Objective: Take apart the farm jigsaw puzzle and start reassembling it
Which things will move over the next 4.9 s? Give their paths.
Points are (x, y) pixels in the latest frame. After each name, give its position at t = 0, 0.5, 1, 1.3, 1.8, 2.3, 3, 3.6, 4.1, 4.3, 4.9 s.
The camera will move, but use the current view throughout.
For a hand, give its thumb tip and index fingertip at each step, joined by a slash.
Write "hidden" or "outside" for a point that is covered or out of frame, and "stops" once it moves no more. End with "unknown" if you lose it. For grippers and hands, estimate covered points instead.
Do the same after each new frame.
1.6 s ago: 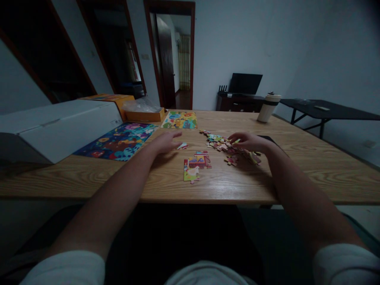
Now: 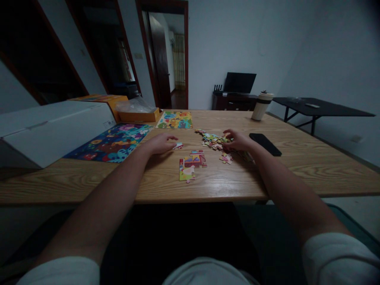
assembled barn puzzle section: (191, 164) (191, 164) (191, 164) (191, 164) (191, 164) (191, 164) (186, 166) (182, 168) (180, 168) (178, 168) (176, 165)
yellow-green puzzle piece: (226, 140) (232, 130) hidden hidden hidden hidden hidden hidden hidden hidden hidden
red barn window puzzle piece: hidden hidden (220, 142) (222, 140) (205, 141) (201, 144) (203, 152) (201, 154) (199, 154) (198, 154) (195, 153)
left hand: (177, 144)/(177, 140) (177, 144)/(178, 141) (177, 145)/(177, 141) (177, 145)/(178, 141) (188, 148)/(191, 142) (195, 151)/(195, 140) (193, 166)/(192, 156) (196, 162)/(197, 160) (192, 162)/(193, 162) (191, 163)/(193, 161) (181, 146)/(180, 143)
right hand: (223, 145)/(223, 134) (229, 138)/(229, 128) (220, 146)/(220, 143) (224, 143)/(223, 137) (212, 144)/(209, 138) (208, 147)/(206, 144) (209, 152)/(205, 149) (203, 153)/(203, 151) (222, 144)/(222, 141) (219, 149)/(221, 147) (226, 143)/(225, 140)

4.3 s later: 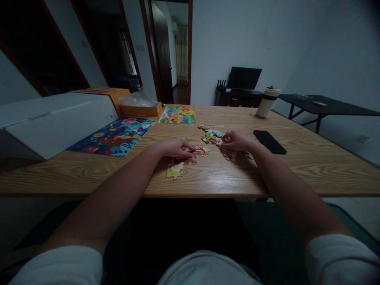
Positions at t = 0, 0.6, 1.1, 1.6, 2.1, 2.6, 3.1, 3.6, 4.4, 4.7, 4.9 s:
barn roof puzzle piece: hidden hidden hidden hidden hidden (226, 133) (201, 134) (185, 141) (187, 145) (188, 145) (190, 143)
left hand: (194, 159)/(196, 157) (184, 141)/(183, 138) (180, 144)/(180, 142) (182, 144)/(181, 143) (174, 142)/(175, 140) (174, 143)/(175, 141) (180, 136)/(182, 132) (182, 142)/(182, 138) (187, 145)/(187, 146) (190, 147)/(189, 145) (190, 148)/(189, 147)
right hand: (222, 145)/(224, 144) (230, 139)/(229, 136) (242, 142)/(241, 139) (228, 135)/(234, 138) unknown

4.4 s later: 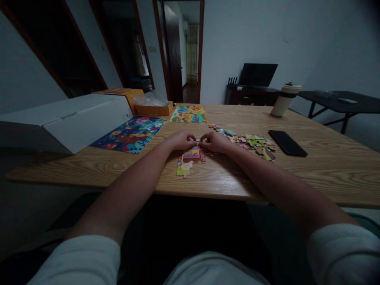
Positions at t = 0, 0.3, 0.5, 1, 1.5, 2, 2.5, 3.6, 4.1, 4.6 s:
teal puzzle piece: hidden hidden hidden (229, 133) (237, 127) (264, 117) (248, 132) stops
left hand: (198, 144)/(197, 144) (200, 145)/(199, 144) (200, 147)/(199, 145) (199, 147)/(198, 144) (191, 140)/(190, 138) (187, 136)/(185, 134) (189, 138)/(186, 136) (189, 139)/(188, 136) (184, 140)/(180, 140) (183, 144)/(181, 137)
right hand: (200, 144)/(201, 143) (223, 110)/(220, 108) (249, 102)/(246, 102) (228, 136)/(230, 130) (243, 128)/(240, 126) (269, 116)/(266, 115) (254, 147)/(252, 139) (258, 145)/(256, 138) stops

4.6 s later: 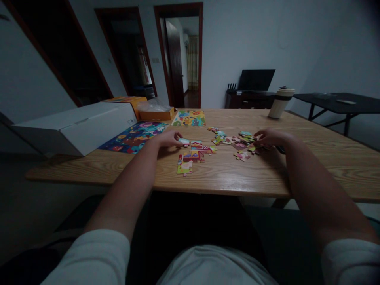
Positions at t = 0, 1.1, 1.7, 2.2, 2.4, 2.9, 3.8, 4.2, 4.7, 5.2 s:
green and teal puzzle piece: hidden hidden hidden (219, 140) (219, 139) (229, 137) (259, 123) (244, 134) stops
left hand: (183, 146)/(182, 140) (193, 146)/(193, 142) (193, 146)/(192, 143) (193, 146)/(195, 144) (193, 146)/(195, 144) (192, 145)/(193, 144) (197, 143)/(197, 142) (195, 142)/(195, 141) stops
right hand: (254, 144)/(254, 138) (252, 143)/(252, 139) (251, 142)/(251, 139) (236, 138)/(233, 132) (222, 144)/(217, 138) (234, 136)/(231, 135) (262, 122)/(262, 123) (244, 137)/(246, 134) (247, 133)/(249, 131) (248, 132)/(252, 129)

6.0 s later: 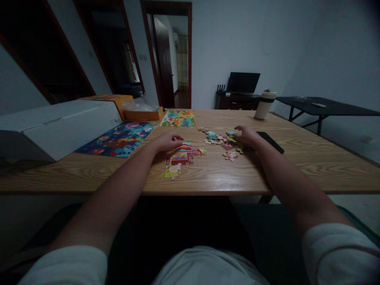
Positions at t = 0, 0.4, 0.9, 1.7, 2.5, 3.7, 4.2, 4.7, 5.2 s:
pale green puzzle piece: hidden hidden hidden hidden (240, 137) (232, 134) (236, 134) (215, 133) (196, 143)
left hand: (183, 144)/(183, 141) (184, 144)/(183, 142) (183, 144)/(183, 141) (184, 151)/(185, 145) (183, 151)/(183, 145) (182, 151)/(184, 144) (183, 151)/(183, 144) (183, 152)/(185, 145) (189, 152)/(192, 146)
right hand: (231, 136)/(233, 130) (213, 144)/(214, 138) (221, 131)/(221, 125) (247, 146)/(243, 141) (236, 143)/(235, 135) (232, 131)/(232, 131) (239, 130)/(239, 134) (215, 123)/(213, 121) (198, 145)/(196, 142)

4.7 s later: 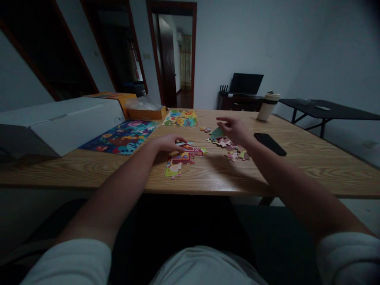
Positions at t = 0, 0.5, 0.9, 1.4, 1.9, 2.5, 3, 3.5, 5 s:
pale green puzzle piece: (217, 133) (197, 143) (196, 145) (196, 144) (196, 144) (194, 141) (194, 141) (194, 141) hidden
dark red puzzle piece: hidden hidden hidden hidden hidden (216, 136) (224, 134) (214, 132) (181, 141)
left hand: (185, 151)/(187, 144) (190, 151)/(194, 146) (189, 151)/(192, 146) (191, 152)/(192, 146) (191, 156)/(192, 147) (185, 142)/(184, 139) (184, 142)/(185, 140) (186, 143)/(185, 140) (183, 141)/(184, 139)
right hand: (217, 124)/(215, 121) (200, 145)/(198, 141) (198, 145)/(197, 144) (199, 142)/(199, 140) (229, 122)/(227, 120) (220, 137)/(220, 139) (227, 134)/(225, 134) (215, 137)/(213, 134) (195, 155)/(194, 153)

